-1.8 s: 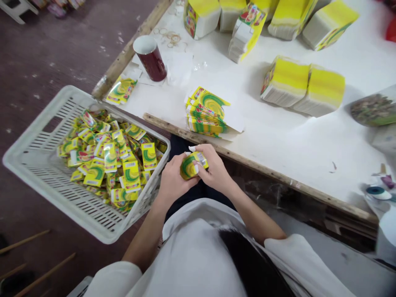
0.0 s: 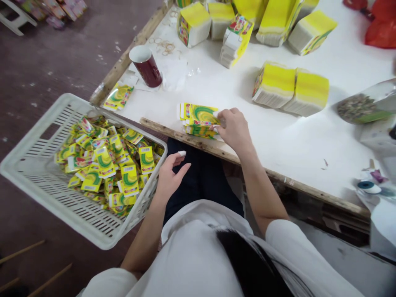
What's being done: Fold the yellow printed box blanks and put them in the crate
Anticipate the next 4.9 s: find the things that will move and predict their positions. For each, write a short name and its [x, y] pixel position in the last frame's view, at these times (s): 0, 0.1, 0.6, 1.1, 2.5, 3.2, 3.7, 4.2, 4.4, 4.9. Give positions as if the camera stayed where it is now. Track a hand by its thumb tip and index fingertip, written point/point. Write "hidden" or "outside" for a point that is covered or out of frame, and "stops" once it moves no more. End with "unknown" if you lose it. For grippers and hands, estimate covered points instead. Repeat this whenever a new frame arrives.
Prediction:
yellow printed box: [201, 114] [203, 113] [167, 158] [175, 161] [194, 167] [190, 170] [141, 151] stops
yellow printed box: hidden hidden [197, 114] [197, 114] [197, 114] [197, 114] [195, 116] [199, 112] [200, 108] [169, 169]
left hand: [190, 164]/[185, 153] [190, 164]/[185, 154] [153, 159]/[172, 141] [167, 166]/[175, 160] [194, 178]/[185, 158] [192, 181]/[185, 162] [151, 162]/[153, 156] [179, 162]/[179, 158] [182, 164]/[182, 157] [166, 169]/[173, 151]
right hand: [213, 123]/[217, 118] [212, 123]/[217, 118] [192, 168]/[191, 165] [189, 171]/[190, 165] [199, 168]/[186, 154] [192, 179]/[188, 158] [211, 125]/[201, 119] [205, 122]/[210, 110] [206, 121]/[213, 109] [188, 174]/[192, 165]

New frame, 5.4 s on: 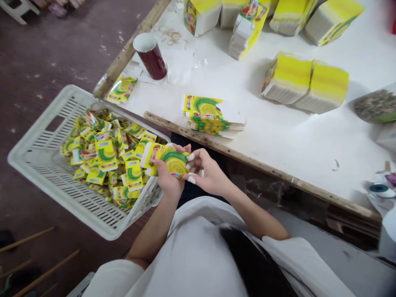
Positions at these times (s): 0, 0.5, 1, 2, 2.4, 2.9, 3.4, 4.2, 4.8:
yellow printed box: [168, 160] [180, 159] [196, 164] [193, 163] [190, 166] [194, 166] [75, 176] stops
yellow printed box: [204, 106] [204, 106] [204, 106] [204, 106] [204, 106] [204, 106] [201, 108] [203, 107] [166, 156]
left hand: [154, 157]/[175, 149] [176, 156]/[175, 155] [204, 179]/[194, 157] [195, 173]/[188, 155] [196, 175]/[190, 154] [197, 178]/[192, 157] [133, 158]/[131, 163] [159, 155]/[153, 153] [158, 156]/[175, 144]
right hand: [180, 180]/[190, 163] [199, 159]/[198, 158] [201, 165]/[198, 151] [199, 168]/[187, 153] [199, 169]/[189, 165] [201, 173]/[193, 167] [219, 122]/[211, 114] [210, 115]/[216, 103] [183, 174]/[187, 161]

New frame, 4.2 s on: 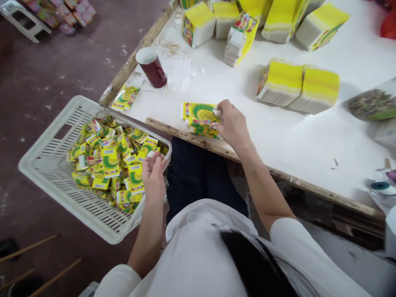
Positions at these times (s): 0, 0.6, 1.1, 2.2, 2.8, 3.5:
yellow printed box: [200, 111] [167, 158] [166, 163] [198, 167] [192, 164] [191, 167]
left hand: [160, 158]/[154, 156] [159, 157]/[175, 147] [167, 170]/[171, 159] [204, 179]/[191, 160] [193, 174]/[187, 156] [194, 177]/[187, 157]
right hand: [208, 119]/[213, 107] [183, 175]/[187, 162] [181, 177]/[184, 166] [193, 162]/[189, 145] [199, 167]/[189, 157] [200, 173]/[198, 169]

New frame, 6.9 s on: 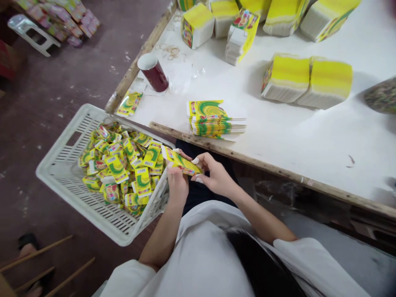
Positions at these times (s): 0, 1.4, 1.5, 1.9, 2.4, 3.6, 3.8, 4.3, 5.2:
yellow printed box: [182, 162] [197, 166] [200, 164] [198, 166] [199, 164] hidden hidden hidden hidden
yellow printed box: [207, 108] [207, 108] [207, 108] [207, 108] [207, 108] [178, 153] [170, 166] [192, 159] [206, 173]
left hand: [172, 165]/[183, 159] [203, 175]/[194, 155] [201, 175]/[192, 154] [198, 177]/[192, 158] [199, 175]/[192, 155] [164, 160]/[182, 146] [145, 164]/[172, 157] [179, 155]/[184, 154] [210, 180]/[202, 161]
right hand: [191, 178]/[195, 166] [200, 173]/[191, 155] [208, 167]/[195, 151] [207, 176]/[196, 168] [207, 171]/[201, 157] [203, 160]/[204, 153] [190, 183]/[194, 173] [206, 160]/[203, 162] [206, 159]/[193, 157]

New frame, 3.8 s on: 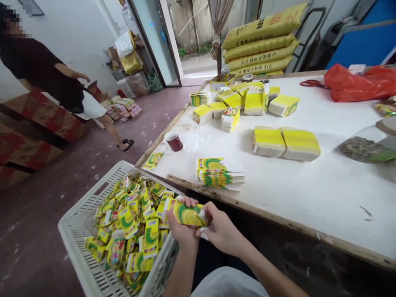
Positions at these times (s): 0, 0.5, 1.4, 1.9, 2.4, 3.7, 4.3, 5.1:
yellow printed box: [184, 213] [202, 207] [214, 221] [210, 212] [209, 213] [144, 225] stops
yellow printed box: [211, 164] [211, 164] [211, 164] [211, 164] [211, 164] [199, 212] [210, 214] [209, 211]
left hand: [166, 211]/[185, 206] [191, 204]/[195, 203] [220, 232]/[211, 210] [214, 224]/[206, 203] [212, 223]/[201, 202] [189, 214]/[194, 210] [218, 230]/[207, 205] [210, 223]/[202, 201]
right hand: [201, 234]/[204, 222] [214, 209]/[212, 211] [213, 208]/[203, 206] [218, 213]/[206, 202] [213, 220]/[211, 195] [207, 220]/[207, 214] [217, 215]/[213, 202] [218, 211]/[206, 197]

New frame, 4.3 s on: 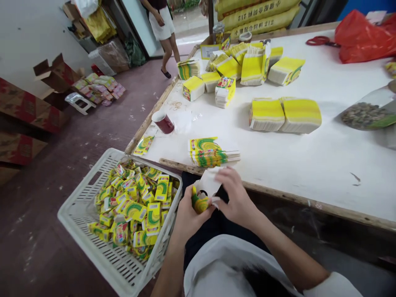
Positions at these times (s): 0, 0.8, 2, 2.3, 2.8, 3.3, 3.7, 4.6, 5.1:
yellow printed box: [204, 195] [203, 190] [135, 209] stops
yellow printed box: [204, 144] [204, 144] [203, 146] [181, 200] [197, 192] [205, 192] [214, 202] [209, 192] [209, 194]
left hand: [213, 208]/[201, 185] [205, 201]/[196, 182] [191, 192]/[192, 179] [167, 205]/[185, 188] [185, 192]/[187, 191] [218, 207]/[203, 187] [220, 211]/[206, 191] [209, 199]/[201, 187] [215, 203]/[203, 186]
right hand: [211, 195]/[207, 183] [212, 190]/[200, 178] [216, 157]/[216, 151] [196, 217]/[201, 204] [213, 191]/[214, 191] [209, 193]/[213, 168] [208, 194]/[198, 183] [213, 194]/[209, 183] [211, 189]/[205, 184]

